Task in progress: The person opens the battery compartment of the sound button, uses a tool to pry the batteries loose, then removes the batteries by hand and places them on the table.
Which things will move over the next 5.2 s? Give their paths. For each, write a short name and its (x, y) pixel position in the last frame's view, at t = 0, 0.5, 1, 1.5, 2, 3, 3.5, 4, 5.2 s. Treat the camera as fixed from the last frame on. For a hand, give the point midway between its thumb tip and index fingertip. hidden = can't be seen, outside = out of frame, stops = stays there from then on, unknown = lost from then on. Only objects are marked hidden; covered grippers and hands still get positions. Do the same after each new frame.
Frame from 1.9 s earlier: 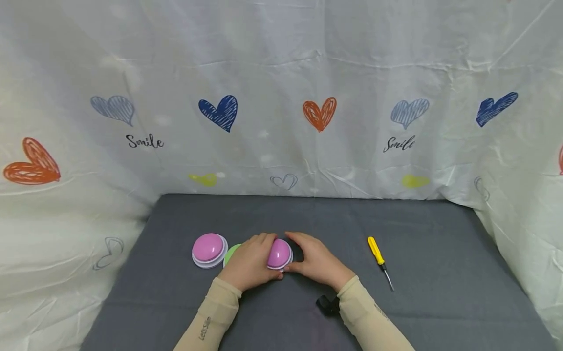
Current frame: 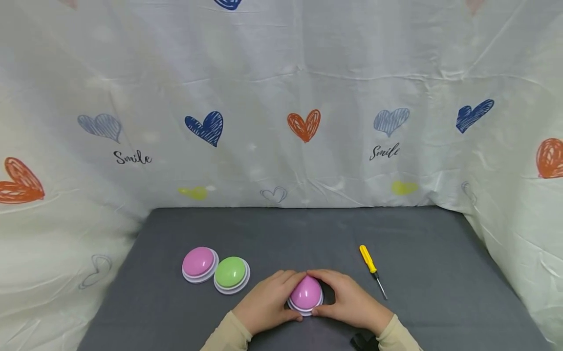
pink and white sound button: (306, 294) (308, 295) (307, 289) (308, 283) stops
white battery cover: hidden hidden hidden hidden hidden hidden (316, 282) (314, 286) (305, 290)
left hand: (288, 291) (290, 291) (291, 285) (289, 281) (289, 275) (285, 268) (280, 269) (290, 279) (286, 278)
right hand: (291, 287) (289, 292) (293, 293) (296, 283) (297, 276) (295, 272) (295, 274) (298, 282) (293, 281)

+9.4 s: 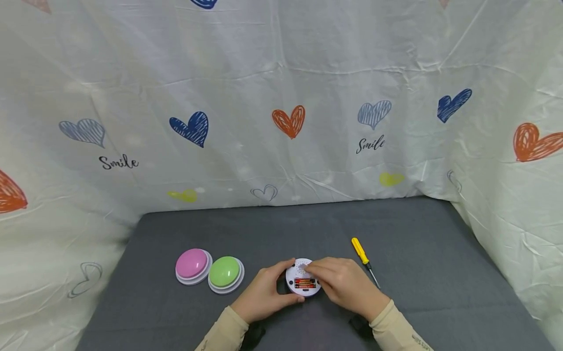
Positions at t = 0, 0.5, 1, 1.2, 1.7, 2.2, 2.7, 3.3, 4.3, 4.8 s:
white battery cover: (303, 271) (326, 247) (367, 227) (377, 223) (385, 225) stops
yellow-handled screwdriver: (364, 259) (364, 259) (364, 259) (364, 259) (364, 259) (364, 259) (364, 259) (364, 259) (354, 256) (333, 248)
right hand: (292, 270) (312, 247) (350, 226) (361, 223) (368, 226) (368, 225) (371, 221) (345, 237) (328, 247) (316, 238)

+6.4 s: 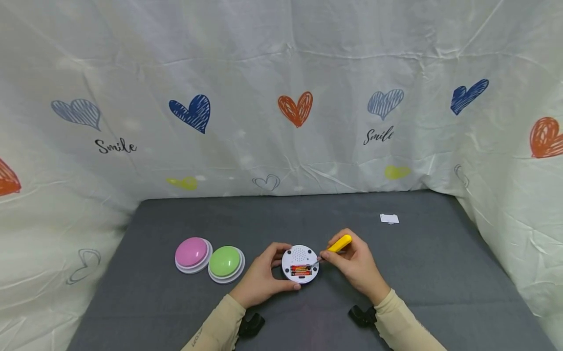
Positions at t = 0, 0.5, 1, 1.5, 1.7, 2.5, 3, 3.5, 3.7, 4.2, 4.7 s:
right hand: (309, 248) (316, 245) (318, 243) (322, 239) (321, 239) (322, 238) (322, 239) (318, 243) (315, 246) (310, 252) (309, 254)

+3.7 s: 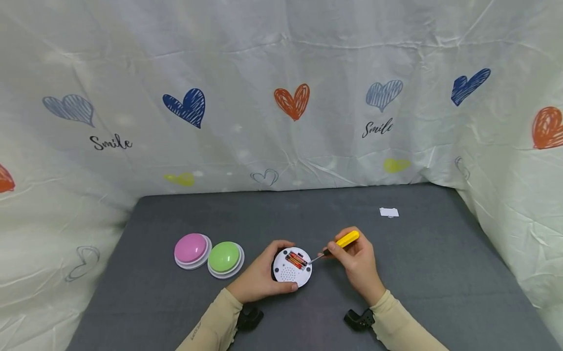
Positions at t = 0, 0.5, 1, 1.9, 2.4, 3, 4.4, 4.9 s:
yellow-handled screwdriver: (335, 247) (329, 250) (325, 252) (334, 245) (337, 239) (331, 252) (331, 239) (331, 239)
right hand: (314, 241) (308, 247) (307, 249) (315, 240) (318, 230) (313, 244) (285, 262) (284, 262)

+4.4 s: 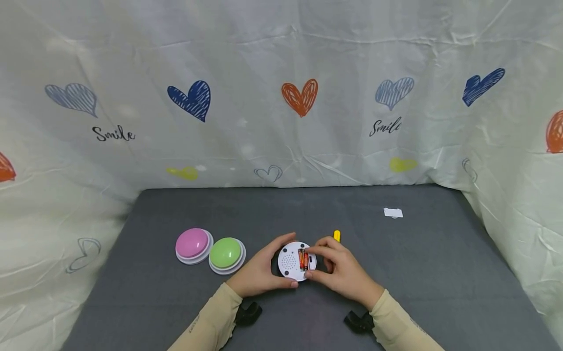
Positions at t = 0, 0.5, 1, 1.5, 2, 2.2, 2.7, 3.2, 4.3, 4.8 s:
orange battery: (305, 259) (306, 259) (306, 261) (308, 268) (308, 266) (313, 261) (331, 245) (353, 234) (386, 224) (387, 225)
right hand: (287, 260) (286, 260) (288, 261) (288, 270) (290, 267) (295, 261) (311, 245) (334, 233) (364, 222) (363, 224)

